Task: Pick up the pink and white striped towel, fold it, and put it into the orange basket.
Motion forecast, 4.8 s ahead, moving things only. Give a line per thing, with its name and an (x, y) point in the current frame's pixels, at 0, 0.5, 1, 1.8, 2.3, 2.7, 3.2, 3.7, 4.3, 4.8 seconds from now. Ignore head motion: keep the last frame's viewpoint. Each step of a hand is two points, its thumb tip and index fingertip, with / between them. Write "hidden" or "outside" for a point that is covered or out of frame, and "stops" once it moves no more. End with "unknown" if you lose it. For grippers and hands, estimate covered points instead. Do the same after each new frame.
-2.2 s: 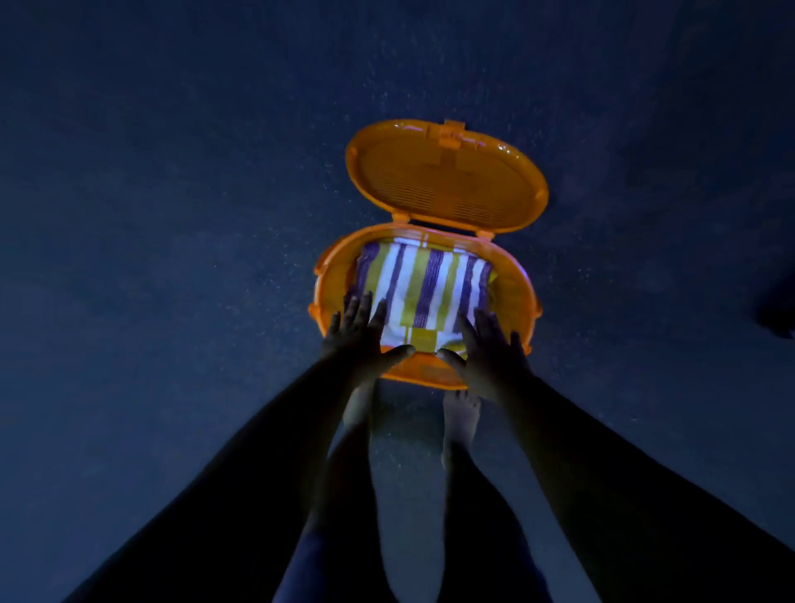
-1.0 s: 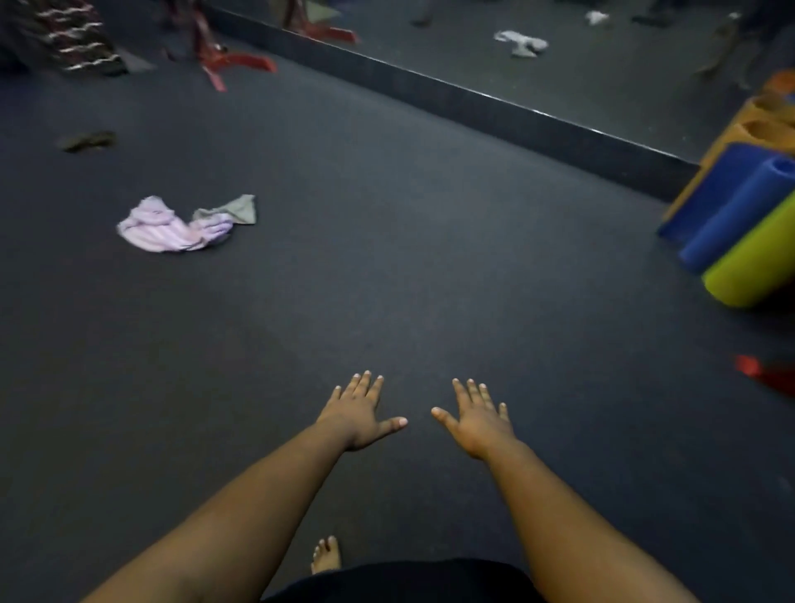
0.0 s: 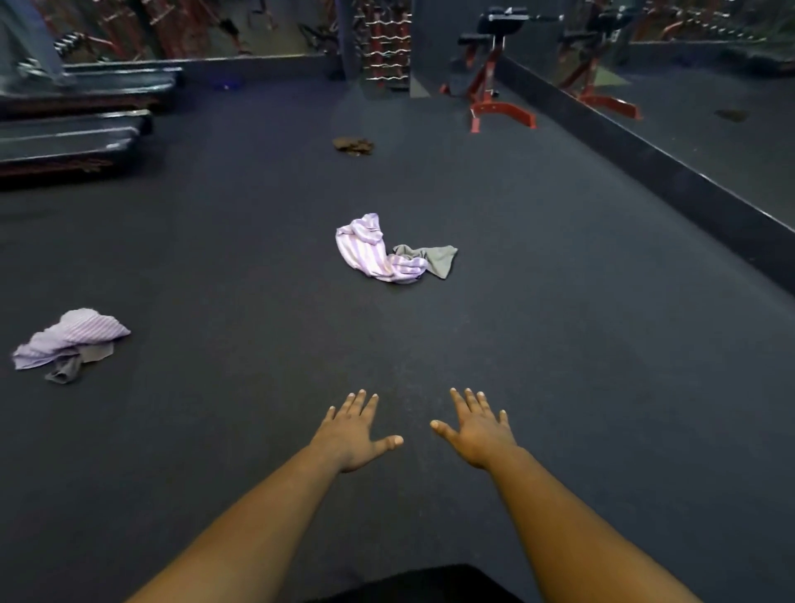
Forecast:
pink and white striped towel: (370, 255) (370, 255) (370, 255) (370, 255) (370, 255) (366, 250) (384, 196) (392, 166) (393, 206) (339, 289)
left hand: (403, 435)/(372, 388) (374, 310)/(353, 291) (373, 232)/(357, 224) (376, 197)/(364, 199) (382, 241)/(372, 242) (389, 255)/(381, 256) (394, 196)/(387, 199) (386, 168)/(391, 166) (406, 199)/(434, 196) (360, 268)/(414, 296)
right hand: (434, 419)/(457, 386) (404, 301)/(422, 286) (399, 231)/(413, 224) (395, 195)/(406, 199) (399, 247)/(405, 248) (409, 261)/(408, 262) (412, 192)/(412, 191) (418, 165)/(416, 168) (422, 225)/(415, 226) (345, 324)/(338, 323)

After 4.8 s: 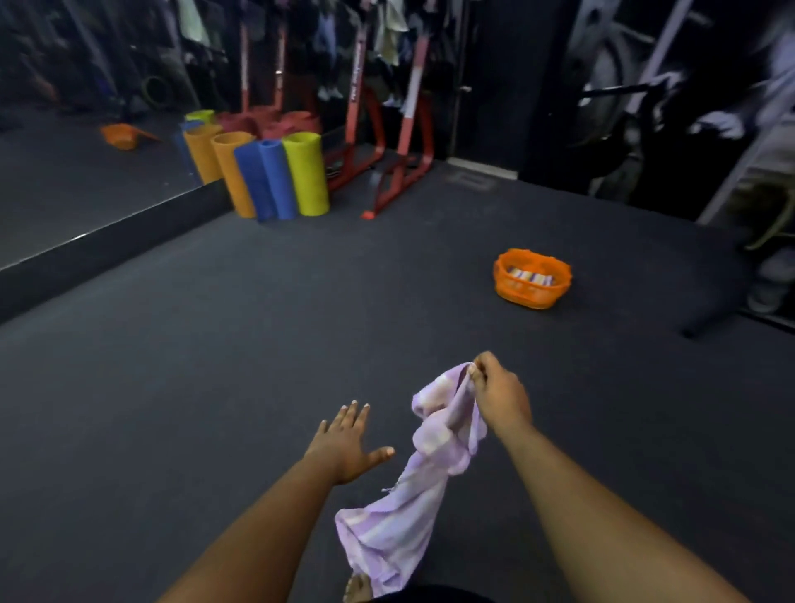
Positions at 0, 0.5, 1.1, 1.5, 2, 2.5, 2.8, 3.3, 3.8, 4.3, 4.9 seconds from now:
pink and white striped towel: (420, 485) (529, 384) (559, 282) (565, 223) (545, 197) (567, 173) (555, 185) (558, 182) (551, 189) (545, 188) (546, 199)
left hand: (395, 445)/(365, 398) (495, 314)/(472, 293) (554, 239)/(525, 232) (552, 195)/(547, 196) (534, 153)/(532, 155) (561, 127)/(561, 134) (558, 151)/(557, 147) (533, 135)/(527, 145) (560, 153)/(558, 162) (544, 153)/(538, 145) (540, 159)/(537, 159)
right hand: (478, 366)/(480, 376) (569, 269)/(569, 278) (582, 218)/(580, 222) (583, 159)/(590, 159) (616, 158)/(615, 160) (587, 134)/(604, 124) (584, 143)/(586, 146) (602, 149)/(607, 151) (573, 134)/(572, 132) (588, 151)/(590, 142) (571, 163)/(576, 166)

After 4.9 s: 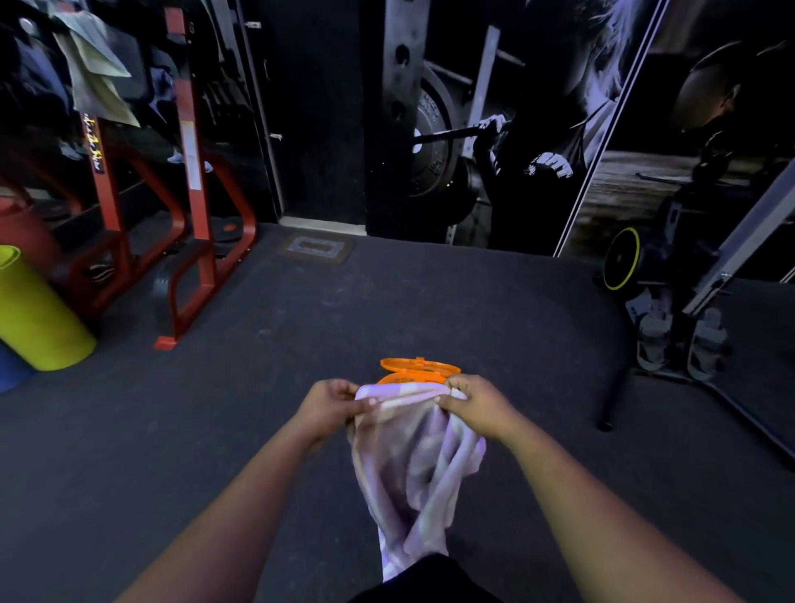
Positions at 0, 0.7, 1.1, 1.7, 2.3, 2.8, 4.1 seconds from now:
pink and white striped towel: (412, 463) (402, 454) (408, 461) (392, 438) (444, 374) (439, 376) (417, 417)
left hand: (377, 404)/(370, 400) (373, 374)/(384, 373) (409, 377)/(420, 385) (340, 351)/(352, 357) (373, 221)/(371, 239) (366, 262)/(365, 250) (374, 275)/(387, 277)
right hand: (440, 402)/(454, 410) (436, 400)/(423, 388) (417, 377)/(430, 385) (454, 449)/(474, 448) (528, 250)/(550, 248) (531, 284)/(540, 280) (489, 350)/(469, 366)

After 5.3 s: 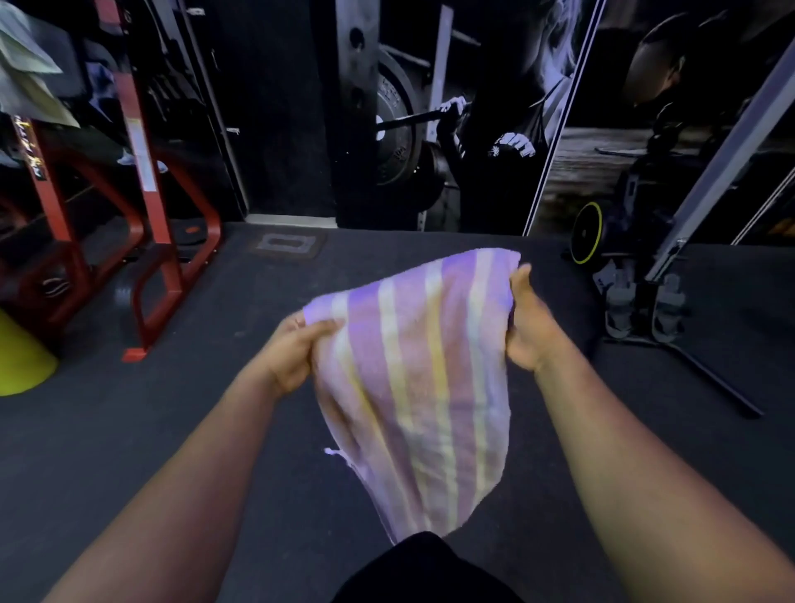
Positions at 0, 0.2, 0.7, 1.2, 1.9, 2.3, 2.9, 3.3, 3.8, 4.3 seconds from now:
pink and white striped towel: (419, 379) (402, 389) (402, 389) (388, 374) (397, 360) (394, 368) (395, 380) (407, 363) (394, 363) (435, 366)
left hand: (352, 328)/(353, 321) (341, 315)/(348, 321) (307, 301)/(341, 331) (314, 299)/(309, 305) (323, 276)/(321, 279) (322, 299)/(296, 303) (322, 316)/(315, 312) (320, 297)/(310, 299) (292, 284)/(292, 291) (333, 284)/(338, 275)
right hand: (501, 264)/(474, 281) (461, 336)/(456, 339) (469, 328)/(460, 335) (478, 306)/(476, 307) (494, 284)/(487, 285) (492, 299)/(497, 301) (495, 307)/(499, 299) (487, 292)/(499, 278) (473, 286)/(471, 290) (507, 241)/(496, 256)

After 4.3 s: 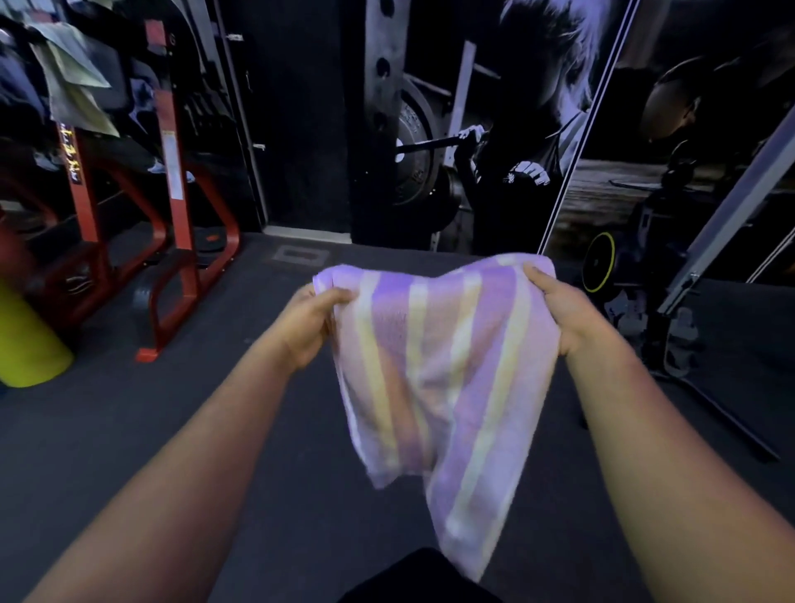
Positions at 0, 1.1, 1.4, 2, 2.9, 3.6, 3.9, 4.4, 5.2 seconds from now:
pink and white striped towel: (445, 379) (427, 420) (370, 403) (391, 388) (399, 395) (441, 387) (452, 405) (439, 406) (409, 382)
left hand: (353, 293)/(357, 285) (360, 360)/(358, 358) (334, 337)/(341, 350) (325, 328)/(307, 336) (334, 369)/(338, 348) (373, 361)/(361, 363) (369, 345)/(372, 373) (401, 406)/(392, 364) (372, 377)/(378, 370)
right hand: (520, 262)/(509, 277) (500, 317)/(495, 313) (480, 351)/(477, 350) (469, 353)/(486, 327) (478, 368)/(488, 360) (508, 352)/(504, 347) (525, 362)/(535, 358) (486, 419)/(488, 379) (451, 389)/(443, 370)

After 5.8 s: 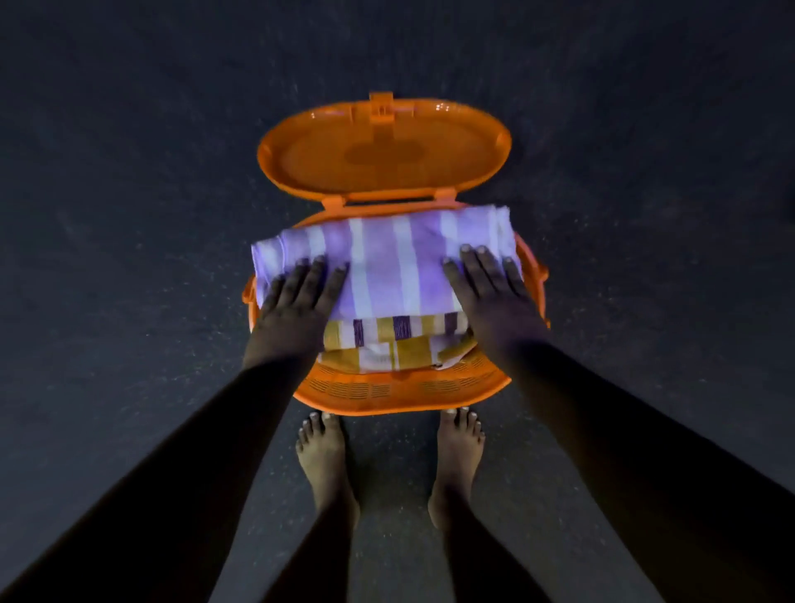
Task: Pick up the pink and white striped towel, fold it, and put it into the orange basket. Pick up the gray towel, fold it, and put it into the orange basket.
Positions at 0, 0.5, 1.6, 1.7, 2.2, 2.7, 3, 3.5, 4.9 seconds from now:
pink and white striped towel: (388, 265) (391, 285) (391, 290) (391, 290) (391, 290) hidden hidden hidden hidden
left hand: (317, 321)/(335, 275) (387, 308)/(365, 263) (379, 361)/(338, 304) (366, 404)/(312, 335) unknown
right hand: (457, 312)/(453, 269) (411, 301)/(428, 256) (411, 338)/(437, 292) (409, 376)/(438, 317) unknown

